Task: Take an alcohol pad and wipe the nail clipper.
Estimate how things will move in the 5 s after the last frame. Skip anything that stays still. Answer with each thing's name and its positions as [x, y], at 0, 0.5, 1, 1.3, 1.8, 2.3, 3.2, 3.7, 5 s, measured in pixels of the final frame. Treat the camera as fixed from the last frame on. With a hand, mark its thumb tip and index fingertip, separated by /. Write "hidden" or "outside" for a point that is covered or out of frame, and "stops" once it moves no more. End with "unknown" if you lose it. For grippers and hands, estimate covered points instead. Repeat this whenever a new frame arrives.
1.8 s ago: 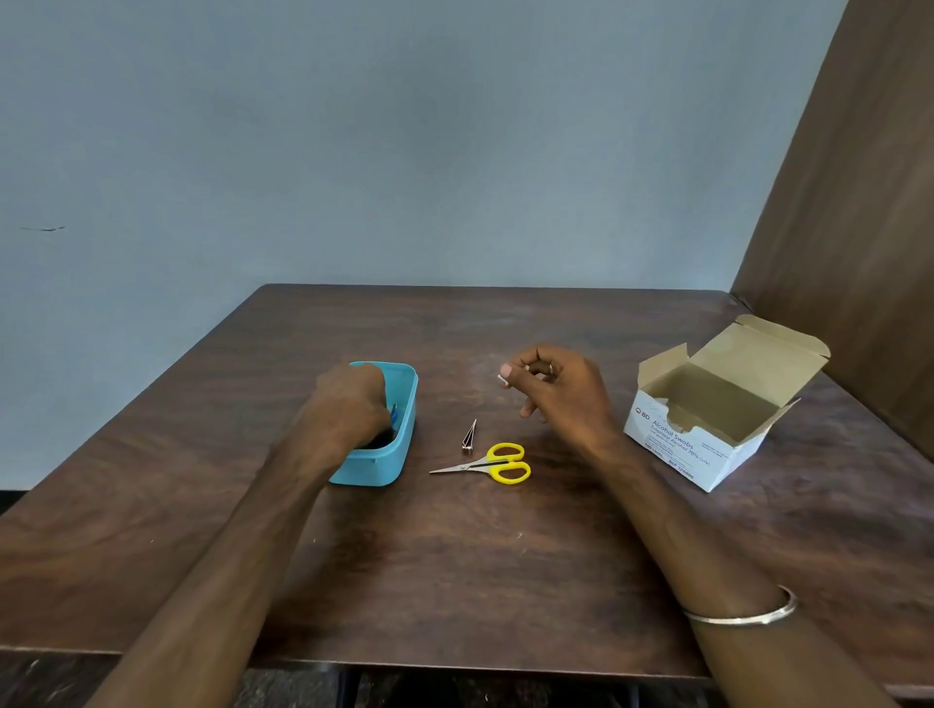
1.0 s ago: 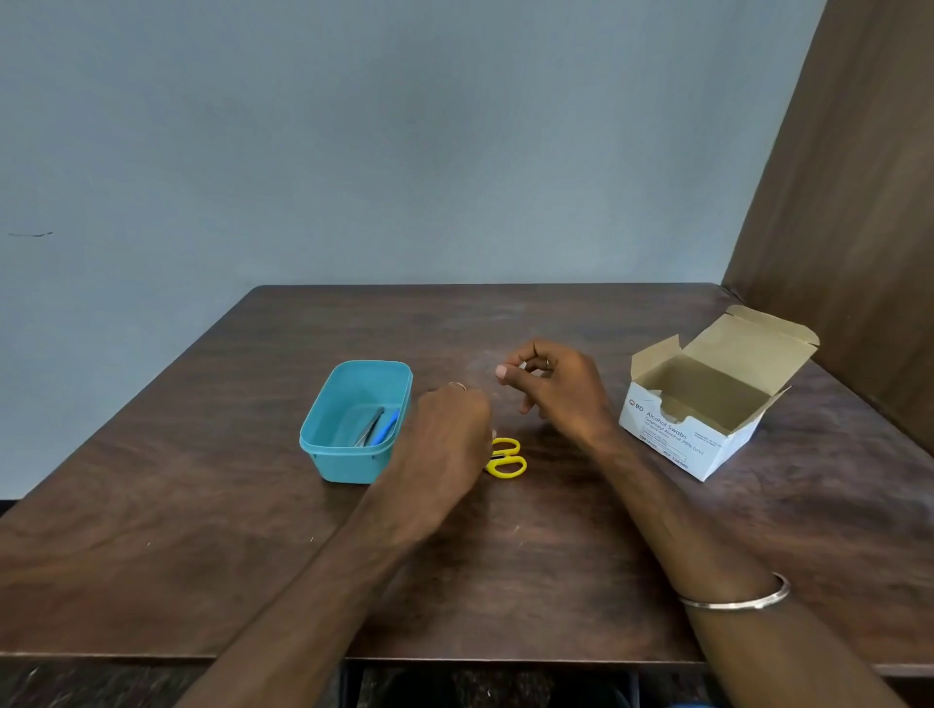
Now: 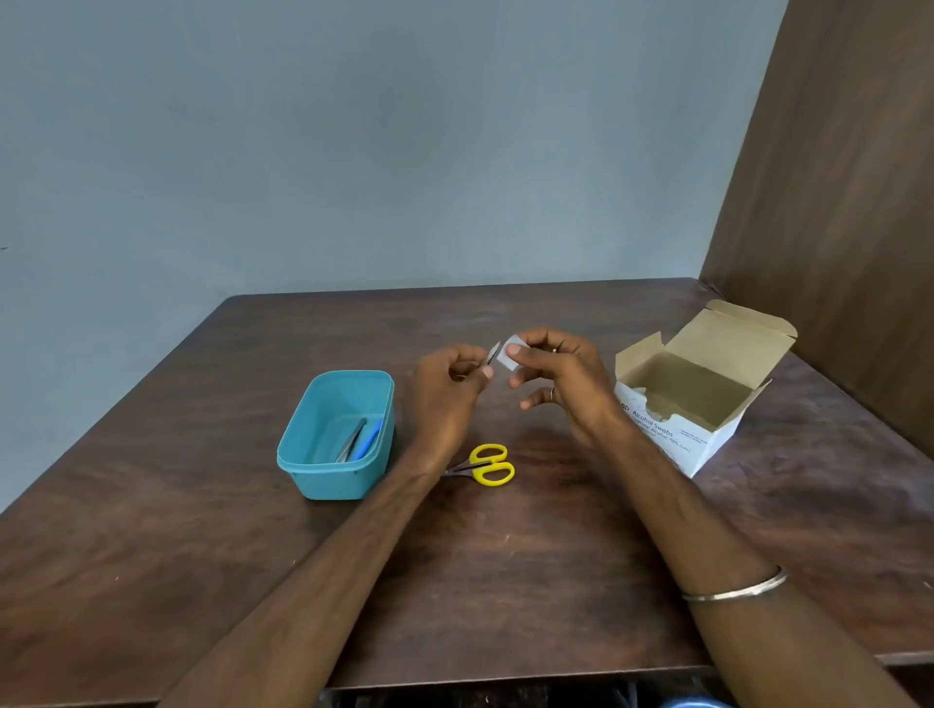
white alcohol pad: [512, 352] [501, 374] [490, 374] [488, 384] [490, 378] [494, 375] [496, 369] [507, 366] [506, 362]
metal nail clipper: [492, 355] [480, 363] [496, 394] [491, 398] [484, 367] [485, 365] [481, 357] [486, 359] [491, 394]
left hand: [493, 366]/[495, 355] [483, 372]/[472, 340] [478, 365]/[479, 345] [477, 368]/[479, 352] [478, 366]/[478, 348] [477, 363]/[476, 344] [477, 359]/[481, 347] [476, 358]/[478, 349] [494, 375]/[498, 369]
right hand: [510, 349]/[508, 350] [494, 378]/[491, 374] [487, 374]/[482, 383] [484, 382]/[480, 388] [486, 376]/[481, 385] [487, 373]/[484, 385] [490, 373]/[483, 377] [498, 367]/[500, 372] [502, 362]/[505, 350]

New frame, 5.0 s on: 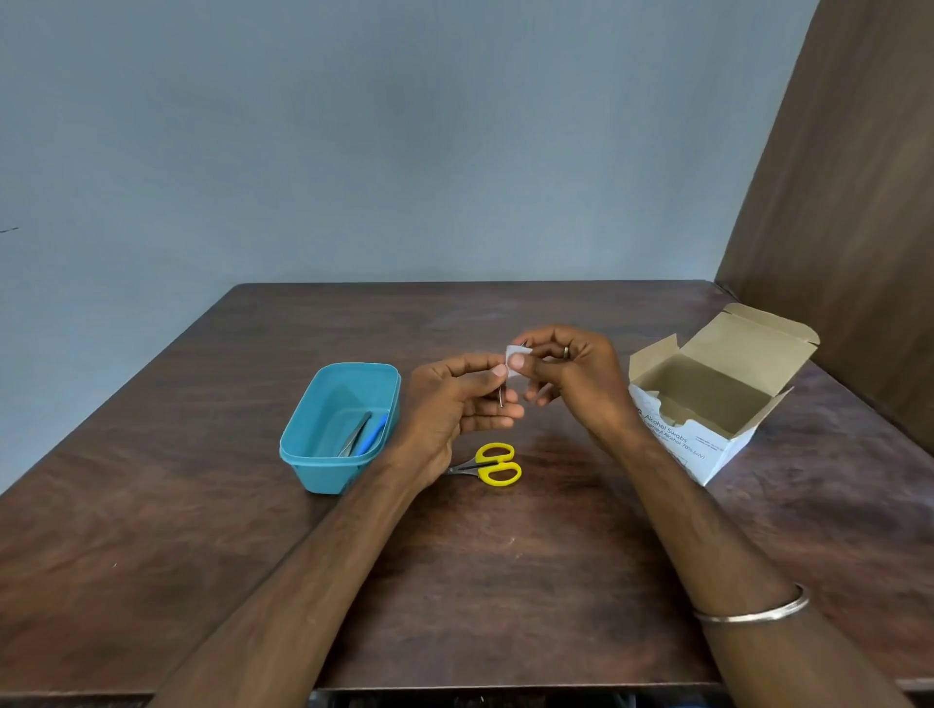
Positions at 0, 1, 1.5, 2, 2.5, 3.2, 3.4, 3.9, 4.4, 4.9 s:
white alcohol pad: [517, 359] [518, 359] [516, 355] [519, 354] [526, 343] [503, 379] [510, 378] [508, 378] [508, 375] [500, 373]
metal nail clipper: [501, 391] [497, 392] [494, 393] [495, 392] [507, 389] [499, 377] [497, 374] [491, 366] hidden hidden
left hand: [504, 372]/[508, 366] [500, 374]/[506, 368] [496, 373]/[504, 366] [496, 373]/[504, 364] [502, 378]/[507, 370] [491, 371]/[497, 353] [495, 372]/[497, 345] [494, 368]/[501, 348] [494, 357]/[488, 348] [481, 365]/[490, 351]
right hand: [513, 358]/[516, 347] [514, 358]/[520, 352] [514, 355]/[518, 350] [516, 354]/[519, 350] [525, 341]/[527, 335] [501, 379]/[501, 375] [507, 379]/[503, 375] [506, 381]/[505, 373] [506, 373]/[500, 367] [501, 374]/[501, 369]

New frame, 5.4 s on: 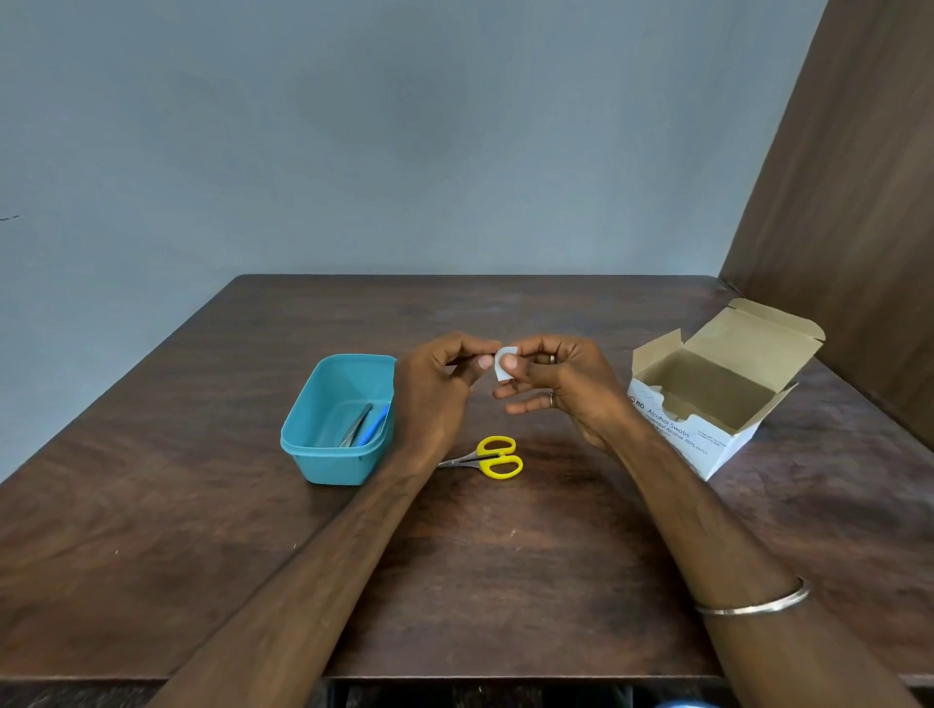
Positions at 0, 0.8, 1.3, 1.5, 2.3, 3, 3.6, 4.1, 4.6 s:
white alcohol pad: [505, 363] [512, 359] [511, 361] [508, 362] [503, 373] [506, 370] [507, 373] [514, 357] [520, 341]
metal nail clipper: hidden [512, 380] [511, 383] [511, 383] [489, 344] [502, 340] [489, 336] [494, 353] [501, 350]
left hand: [485, 358]/[498, 346] [495, 353]/[500, 334] [494, 354]/[500, 337] [493, 356]/[497, 338] [488, 347]/[489, 331] [489, 354]/[505, 331] [492, 340]/[493, 320] [489, 339]/[484, 329] [497, 348]/[494, 337]
right hand: [503, 365]/[502, 360] [510, 362]/[502, 358] [509, 362]/[500, 360] [505, 360]/[497, 360] [502, 372]/[496, 351] [504, 370]/[502, 357] [506, 377]/[498, 354] [517, 359]/[523, 340] [524, 347]/[530, 329]

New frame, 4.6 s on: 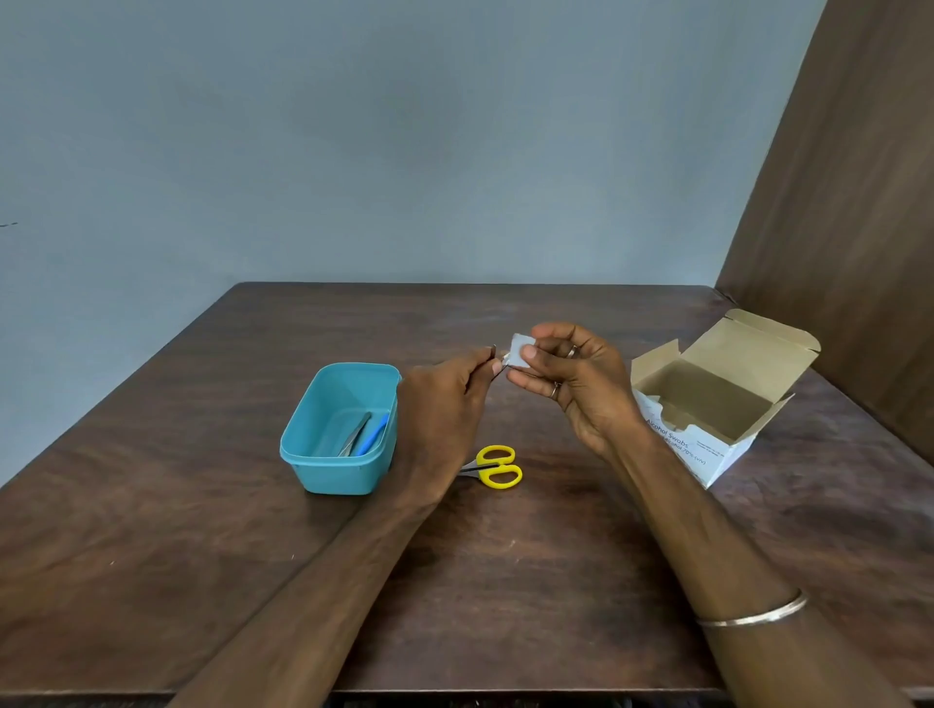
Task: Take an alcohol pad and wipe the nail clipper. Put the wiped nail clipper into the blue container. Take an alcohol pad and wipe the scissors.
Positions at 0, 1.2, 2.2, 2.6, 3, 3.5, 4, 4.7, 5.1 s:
white alcohol pad: [520, 350] [507, 360] [501, 370] [502, 374] [496, 386] [493, 391] [492, 391] [501, 379] [503, 362]
metal nail clipper: [501, 359] [491, 365] [480, 378] [473, 356] [376, 359] hidden hidden [363, 437] [363, 437]
yellow-handled scissors: [486, 467] [486, 467] [486, 467] [486, 467] [486, 467] [486, 467] [486, 467] [494, 460] [498, 408]
left hand: [497, 358]/[494, 347] [487, 374]/[485, 370] [484, 366]/[480, 373] [470, 359]/[461, 371] [372, 367]/[351, 386] [361, 410]/[352, 408] [397, 357]/[386, 363] [498, 432]/[481, 438] [490, 388]/[487, 390]
right hand: [523, 356]/[530, 338] [510, 366]/[515, 342] [494, 374]/[506, 339] [496, 379]/[513, 344] [495, 390]/[494, 358] [490, 397]/[487, 367] [490, 397]/[489, 371] [504, 374]/[504, 366] [506, 357]/[507, 358]

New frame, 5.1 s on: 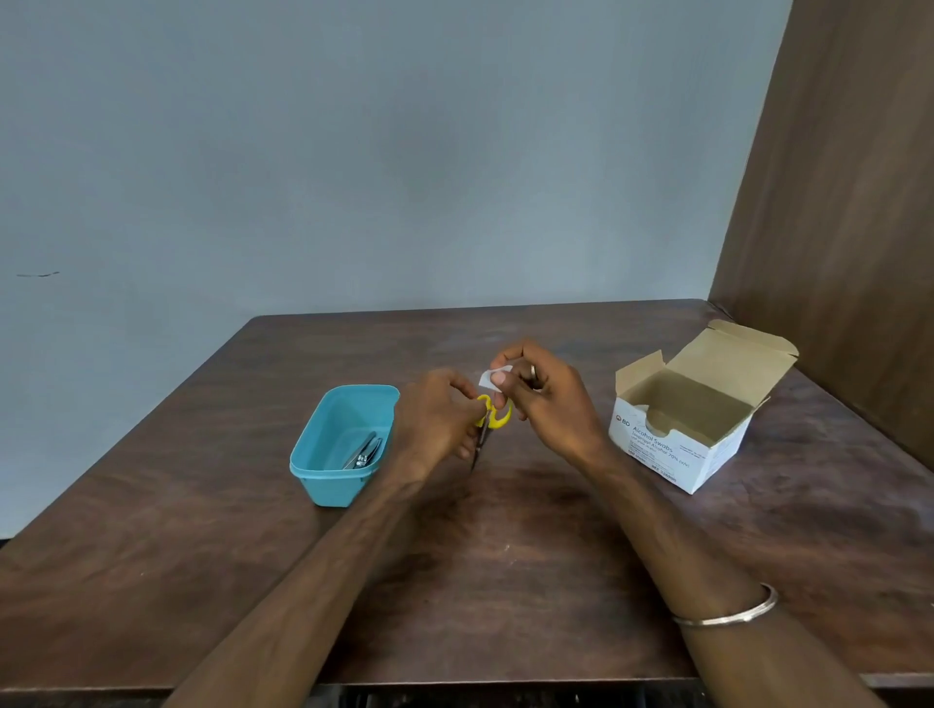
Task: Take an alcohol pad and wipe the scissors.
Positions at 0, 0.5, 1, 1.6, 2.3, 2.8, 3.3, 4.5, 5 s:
white alcohol pad: [493, 378] [533, 351] [518, 361] [499, 373] [491, 396] stops
yellow-handled scissors: [487, 420] [528, 393] [513, 376] [479, 384] [477, 392] [476, 393] [471, 390] [469, 387] [464, 381]
left hand: [483, 403]/[480, 405] [517, 397]/[520, 405] [497, 352]/[487, 359] [455, 357]/[449, 365] [462, 361]/[454, 367] [459, 360]/[452, 367] [455, 357]/[447, 364] [454, 353]/[447, 358] [454, 342]/[444, 346]
right hand: [495, 373]/[496, 374] [537, 345]/[537, 345] [523, 387]/[506, 389] [502, 367]/[498, 364] [492, 392]/[490, 385] stops

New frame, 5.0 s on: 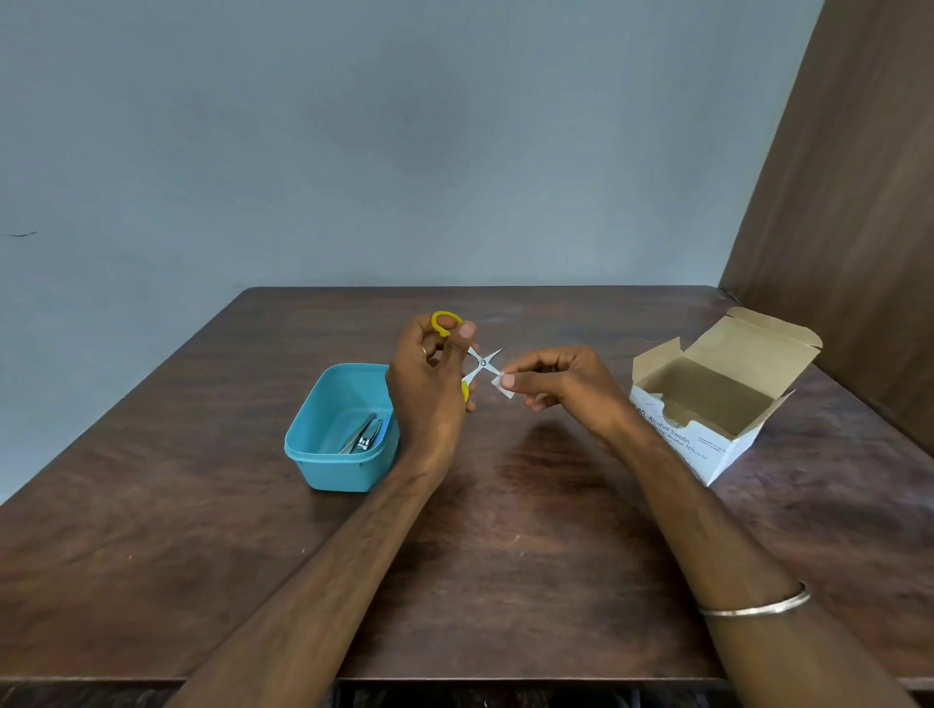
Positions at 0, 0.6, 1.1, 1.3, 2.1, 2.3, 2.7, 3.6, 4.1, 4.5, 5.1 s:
white alcohol pad: [502, 385] [500, 379] [502, 396] [497, 399] [498, 401] [511, 396] [493, 363] [481, 381] stops
yellow-handled scissors: [480, 363] [490, 381] [488, 389] [487, 392] [488, 392] [487, 389] [485, 383] [486, 388] [488, 389] stops
left hand: [467, 321]/[456, 325] [481, 325]/[489, 338] [483, 334]/[489, 336] [487, 337]/[493, 338] [486, 334]/[491, 336] [482, 327]/[487, 335] [476, 321]/[480, 323] [480, 326]/[486, 326] [481, 326]/[488, 334] [482, 326]/[483, 334] [475, 328]/[483, 342]
right hand: [504, 381]/[501, 374] [506, 376]/[500, 368] [504, 393]/[501, 392] [497, 397]/[493, 396] [499, 400]/[495, 397] [513, 392]/[509, 389] [499, 365]/[496, 354] [488, 381]/[482, 380] [490, 379]/[482, 382] [489, 377]/[482, 378] [492, 374]/[487, 375]

